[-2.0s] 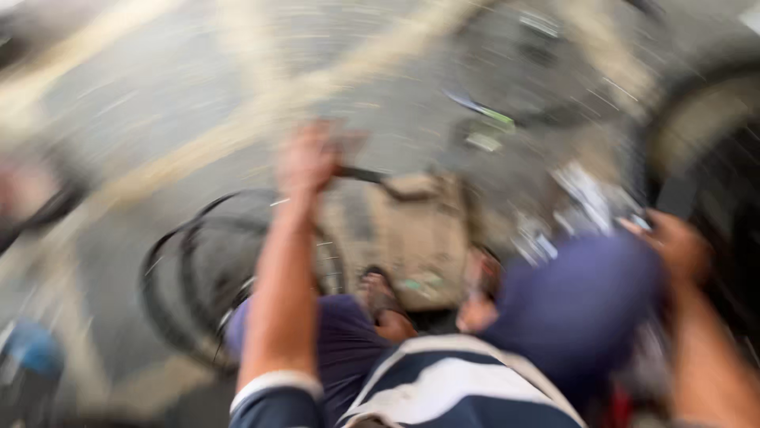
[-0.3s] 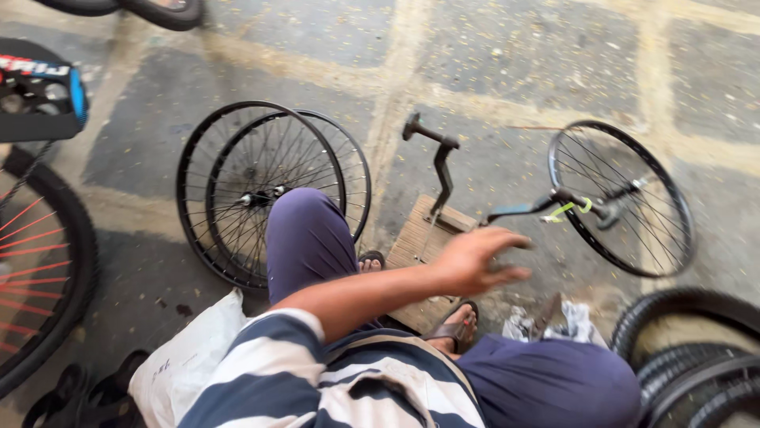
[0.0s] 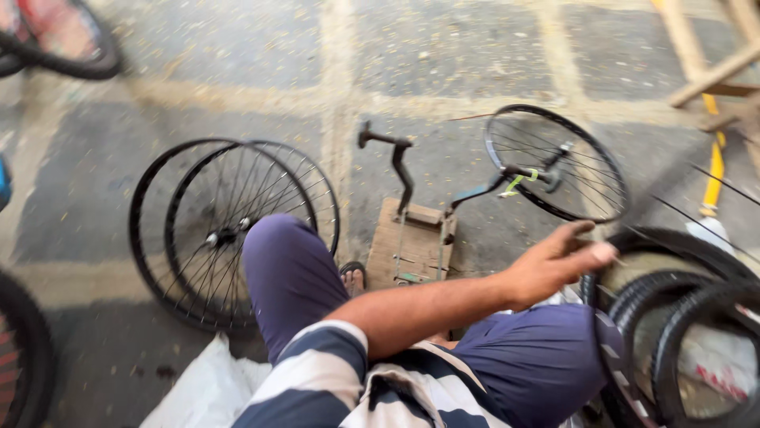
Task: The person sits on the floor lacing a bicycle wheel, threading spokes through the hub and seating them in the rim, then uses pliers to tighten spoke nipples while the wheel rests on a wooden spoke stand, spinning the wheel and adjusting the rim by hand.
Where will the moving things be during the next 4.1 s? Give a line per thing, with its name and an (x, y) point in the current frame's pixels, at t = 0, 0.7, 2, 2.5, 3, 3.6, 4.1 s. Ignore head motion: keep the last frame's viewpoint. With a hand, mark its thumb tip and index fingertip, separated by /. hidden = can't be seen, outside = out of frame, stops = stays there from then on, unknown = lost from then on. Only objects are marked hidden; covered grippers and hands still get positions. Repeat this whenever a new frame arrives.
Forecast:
black spoked bicycle wheel with sprocket: (707, 309) (579, 92) (481, 198) (475, 180) (475, 185) (471, 183) (450, 183)
left hand: (599, 252)/(595, 227) (427, 160)/(447, 174) (416, 167)/(405, 155) (421, 164)/(410, 154) (426, 164)/(416, 153) (435, 162)/(433, 133) (441, 173)/(441, 158)
right hand: (721, 346)/(755, 362) outside (459, 183)/(466, 184) (461, 185)/(476, 188) (462, 186)/(479, 184) (451, 190)/(459, 186) (443, 206)/(448, 191)

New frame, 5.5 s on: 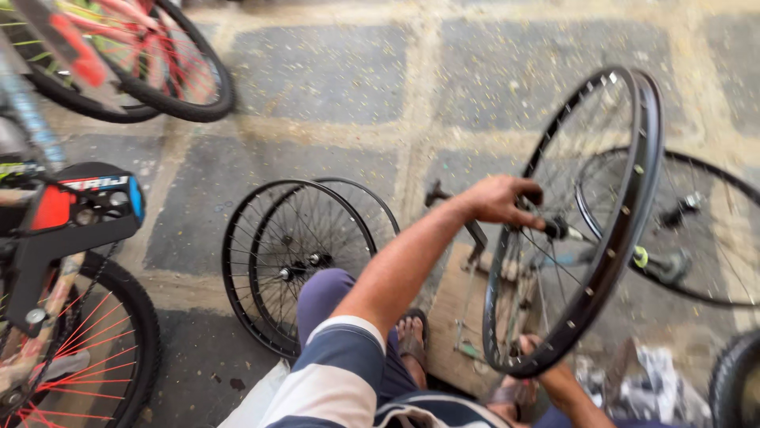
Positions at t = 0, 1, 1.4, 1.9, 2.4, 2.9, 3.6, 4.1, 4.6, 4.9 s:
black spoked bicycle wheel with sprocket: (568, 226) (552, 222) (563, 222) (564, 224) (556, 227) stops
left hand: (539, 227)/(536, 202) (506, 234)/(515, 204) (512, 238)/(519, 209) (515, 241)/(519, 210) (499, 190)/(479, 171) (486, 186)/(459, 175) (491, 183)/(465, 175) (479, 183)/(453, 172) stops
right hand: (514, 340)/(508, 346) (639, 308)/(671, 286) (684, 293)/(669, 265) (709, 277)/(679, 273) (631, 244)/(653, 239) (626, 238)/(648, 235) (644, 237)/(657, 235) (620, 231)/(642, 233) (629, 231)/(651, 230) (618, 234)/(644, 230)

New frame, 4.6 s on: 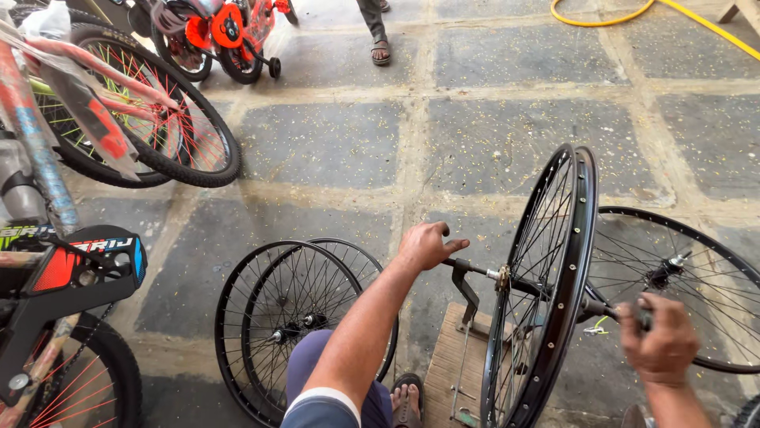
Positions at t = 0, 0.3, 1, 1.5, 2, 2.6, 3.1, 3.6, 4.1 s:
left hand: (467, 245)/(443, 234) (466, 245)/(442, 233) (462, 248)/(437, 237) (460, 248)/(434, 238) (450, 246)/(427, 237) stops
right hand: (619, 290)/(641, 289) (609, 293)/(634, 289) (615, 301)/(641, 306) (617, 295)/(645, 298) (597, 304)/(624, 307) (604, 294)/(631, 296) (594, 295)/(618, 307) (609, 294)/(630, 294) (601, 289)/(627, 301)

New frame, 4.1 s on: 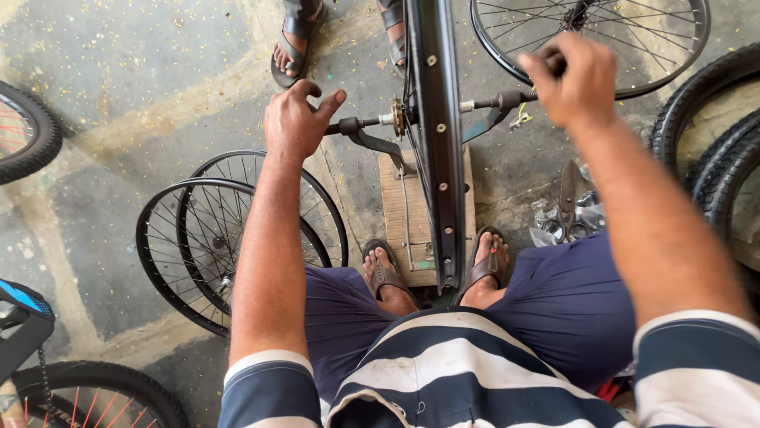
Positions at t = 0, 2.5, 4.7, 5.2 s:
black spoked bicycle wheel with sprocket: (430, 113) (430, 113) (448, 187) (437, 186)
left hand: (344, 96)/(316, 98) (271, 63)/(250, 19) (446, 272)/(443, 255) (413, 223)/(410, 213)
right hand: (518, 64)/(547, 63) outside (569, 95)/(573, 108) (495, 209)/(491, 205)

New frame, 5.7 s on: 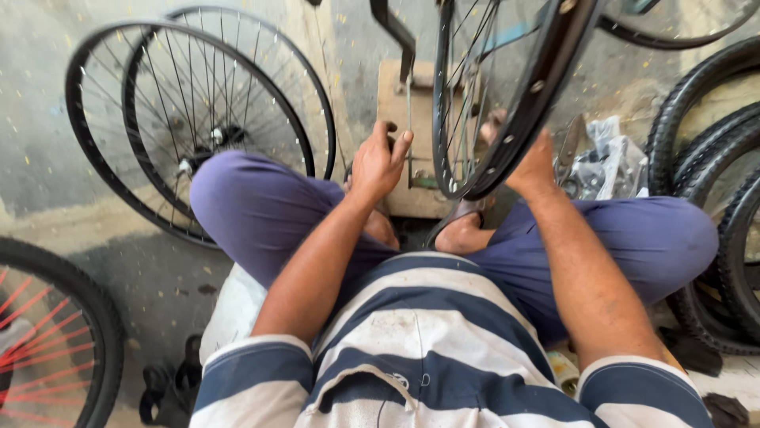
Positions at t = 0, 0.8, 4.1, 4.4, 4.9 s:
black spoked bicycle wheel with sprocket: (499, 53) (499, 53) outside outside outside
metal truing stand with wooden base: (427, 93) (421, 94) (445, 104) stops
left hand: (409, 132)/(392, 126) (404, 3)/outside (335, 196)/(327, 192) (240, 75)/(235, 87) (218, 34)/(200, 22)
right hand: (486, 124)/(495, 112) outside (570, 97)/(574, 96) (547, 259)/(557, 254) (455, 284)/(478, 286)

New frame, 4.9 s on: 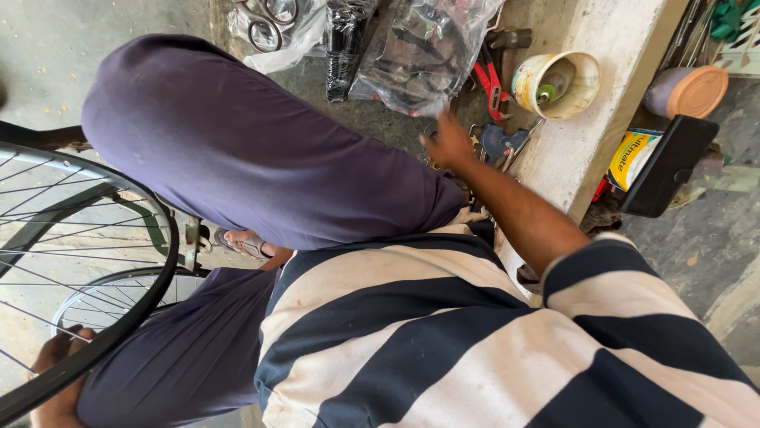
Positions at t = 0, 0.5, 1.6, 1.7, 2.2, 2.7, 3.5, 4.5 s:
black spoked bicycle wheel with sprocket: (53, 256) (51, 256) outside stops
red adjustable pliers: (488, 81) (483, 62) (134, 302) (129, 292) (87, 293) (165, 259) (158, 259) (134, 368)
clear plastic bag of parts: (422, 50) (422, 50) (422, 50) (422, 50) (422, 50) (422, 50) (410, 63) hidden
left hand: (87, 320)/(82, 324) (76, 342)/(68, 349) (287, 184)/(285, 151) (274, 186)/(285, 154) (203, 243)/(221, 225) (222, 258)/(194, 228) (207, 257)/(184, 235) (279, 246)/(252, 229)
right hand: (414, 134)/(429, 103) (474, 81)/(490, 43) (322, 192)/(288, 143) (311, 213)/(266, 134) (316, 238)/(254, 201) (447, 39)/(481, 13) (424, 114)/(431, 111) outside

